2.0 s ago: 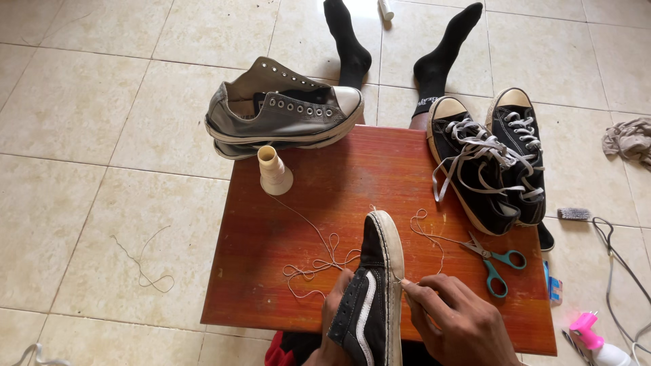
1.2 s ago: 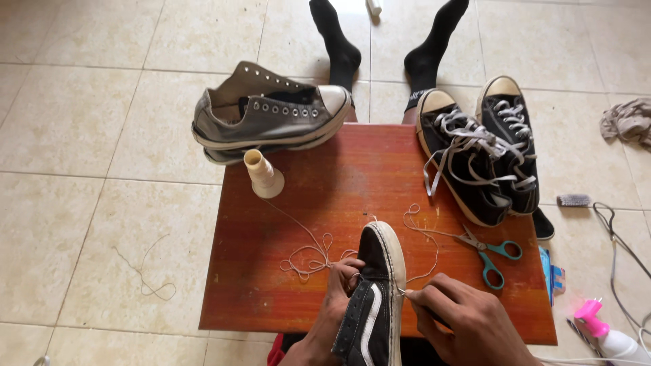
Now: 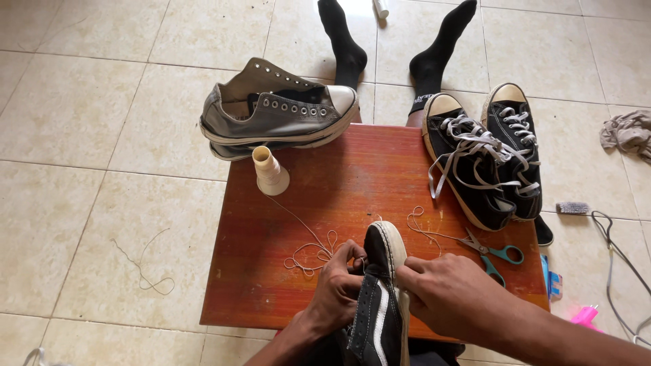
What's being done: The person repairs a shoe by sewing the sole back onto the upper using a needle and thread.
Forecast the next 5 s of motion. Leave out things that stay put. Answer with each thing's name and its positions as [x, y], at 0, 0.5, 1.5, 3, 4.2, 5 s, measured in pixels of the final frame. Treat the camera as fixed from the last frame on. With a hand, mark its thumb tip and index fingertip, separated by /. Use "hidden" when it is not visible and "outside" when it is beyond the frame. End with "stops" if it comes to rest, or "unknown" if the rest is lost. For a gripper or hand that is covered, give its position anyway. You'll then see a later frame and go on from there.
black-handled sewing awl: hidden hidden [429, 301] [429, 304] [424, 307] [422, 318]
white sewing thread: [315, 256] [317, 256] [323, 259] [336, 259] stops
left hand: [387, 290]/[363, 303] [384, 290]/[366, 301] [362, 297]/[367, 308] [376, 306]/[378, 305] [387, 307]/[381, 309] [390, 316]/[381, 307]
right hand: [413, 294]/[415, 290] [410, 298]/[409, 293] [418, 305]/[430, 303] [414, 305]/[417, 302] [411, 305]/[421, 310] [406, 314]/[417, 309]

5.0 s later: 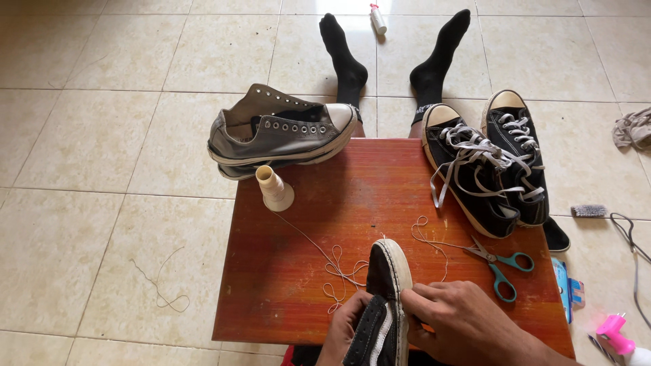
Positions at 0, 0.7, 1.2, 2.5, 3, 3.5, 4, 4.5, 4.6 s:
black sneaker with white side stripe: [384, 313] [382, 300] [378, 298] [380, 304] [380, 305] [381, 304] [385, 304] [381, 299] [382, 299]
black-handled sewing awl: [425, 326] hidden hidden [444, 303] [428, 318] [420, 315] [445, 290] [457, 287] [461, 292]
left hand: [393, 325]/[384, 317] [382, 324]/[383, 299] [385, 312]/[389, 296] [382, 313]/[381, 298] [383, 314]/[381, 298] [383, 316]/[385, 300] [373, 313]/[363, 331] [378, 308]/[380, 303] [379, 308]/[382, 302]
right hand: [410, 323]/[420, 317] [415, 298]/[413, 294] [400, 294]/[419, 295] [412, 301]/[409, 290] [405, 300]/[405, 293] [395, 311]/[407, 294] [426, 305]/[432, 305] [433, 285]/[421, 280] [430, 284]/[423, 275]

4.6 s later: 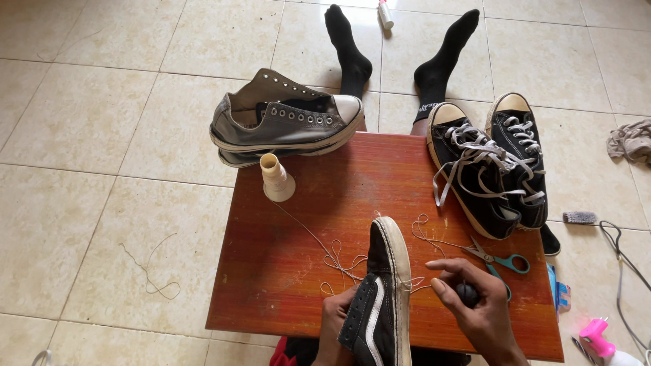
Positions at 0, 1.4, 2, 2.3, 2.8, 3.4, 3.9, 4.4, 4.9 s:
black sneaker with white side stripe: [382, 297] [386, 302] [387, 301] [387, 302] [400, 303] [407, 302] [409, 299] [404, 298] [392, 306]
black-handled sewing awl: [466, 293] [455, 294] [456, 292] [449, 301] [472, 300] [482, 313] [489, 304] [465, 298] [487, 291]
left hand: [380, 305]/[382, 299] [379, 303]/[356, 322] [380, 305]/[367, 319] [373, 300]/[350, 313] [381, 287]/[346, 309] [372, 280]/[343, 305] [374, 285]/[340, 307] [400, 315]/[377, 329] [370, 317]/[342, 331]
right hand: [434, 283]/[428, 274] [429, 287]/[417, 296] [434, 285]/[427, 292] [435, 280]/[432, 289] [440, 304]/[445, 306] [454, 296]/[445, 301] [463, 282]/[460, 291] [435, 294]/[429, 279] [475, 307]/[473, 301]

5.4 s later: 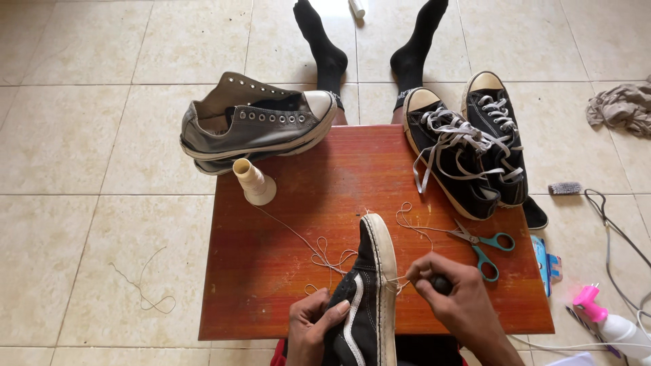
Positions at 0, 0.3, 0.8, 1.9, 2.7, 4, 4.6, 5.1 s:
black sneaker with white side stripe: [366, 295] [372, 295] [373, 296] [370, 296] [367, 294] [378, 289] [361, 293] [360, 293]
black-handled sewing awl: [439, 284] [430, 292] [432, 286] [482, 288] [438, 218] [437, 266] [488, 252] [466, 239]
white sewing thread: [331, 261] [330, 262] [331, 263] [323, 266] [321, 266] [404, 259] [405, 256] [391, 248]
left hand: [345, 306]/[323, 329] [354, 307]/[326, 328] [354, 308]/[333, 329] [353, 308]/[339, 326] [351, 308]/[338, 326] [408, 277]/[414, 239] [389, 268]/[383, 268] [374, 260]/[375, 263]
right hand: [416, 283]/[409, 284] [416, 293]/[407, 284] [400, 303]/[407, 294] [451, 280]/[470, 306] [398, 232]/[387, 175] [402, 270]/[405, 273] [466, 237]/[457, 244] [438, 227]/[437, 230]

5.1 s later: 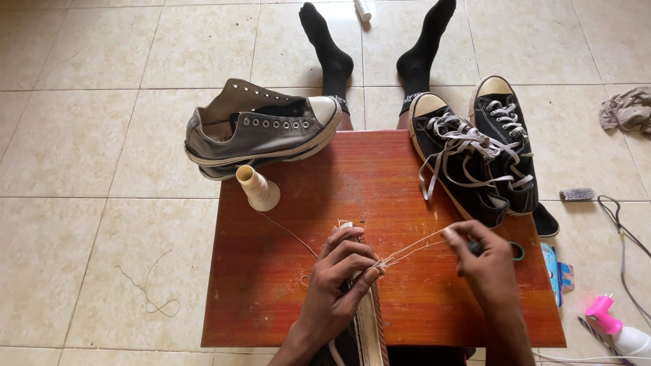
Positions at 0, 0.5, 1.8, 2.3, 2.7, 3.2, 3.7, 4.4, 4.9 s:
black sneaker with white side stripe: [364, 305] [365, 307] [355, 310] [357, 310] [352, 311] [395, 301] [401, 302] [403, 300] [392, 302]
black-handled sewing awl: [474, 249] [419, 266] [441, 267] [417, 301] [411, 300] [468, 292] [473, 297] [475, 303] [469, 311]
white sewing thread: [397, 257] [386, 267] [393, 272] [379, 276] [374, 294] [335, 273] [332, 269] [317, 262] [324, 251]
left hand: [379, 271]/[379, 274] [384, 277]/[383, 277] [367, 274]/[380, 274] [357, 267]/[375, 271] [324, 258]/[357, 245] [341, 295]/[343, 285] [362, 319]/[360, 292] [387, 286]/[373, 285] [382, 283]/[348, 289]
right hand: [445, 235]/[444, 238] [383, 269]/[377, 257] [407, 253]/[407, 230] [382, 293]/[373, 270] [380, 296]/[385, 294] [442, 288]/[443, 295] [449, 289]/[450, 295] [450, 294]/[452, 305] [440, 307]/[450, 322]

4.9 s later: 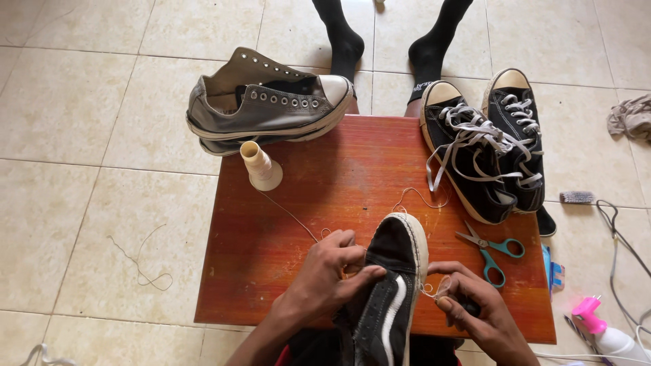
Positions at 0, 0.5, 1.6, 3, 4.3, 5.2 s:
black sneaker with white side stripe: [391, 292] [388, 290] [374, 291] [370, 290] [376, 290] [366, 298]
black-handled sewing awl: [469, 305] [475, 310] [460, 311] [437, 297] [435, 339] [441, 302]
white sewing thread: [325, 236] [334, 253] [343, 252] [392, 277] [314, 255] [317, 256]
left hand: [384, 272]/[348, 276] [314, 234]/[287, 254] [358, 270]/[324, 289] [361, 281]/[345, 283] [379, 291]/[386, 278] [370, 304]/[374, 306]
right hand: [440, 300]/[448, 314] [449, 303]/[450, 313] [433, 305]/[434, 316] [416, 285]/[416, 296] [433, 314]/[429, 321] [438, 306]/[412, 269]

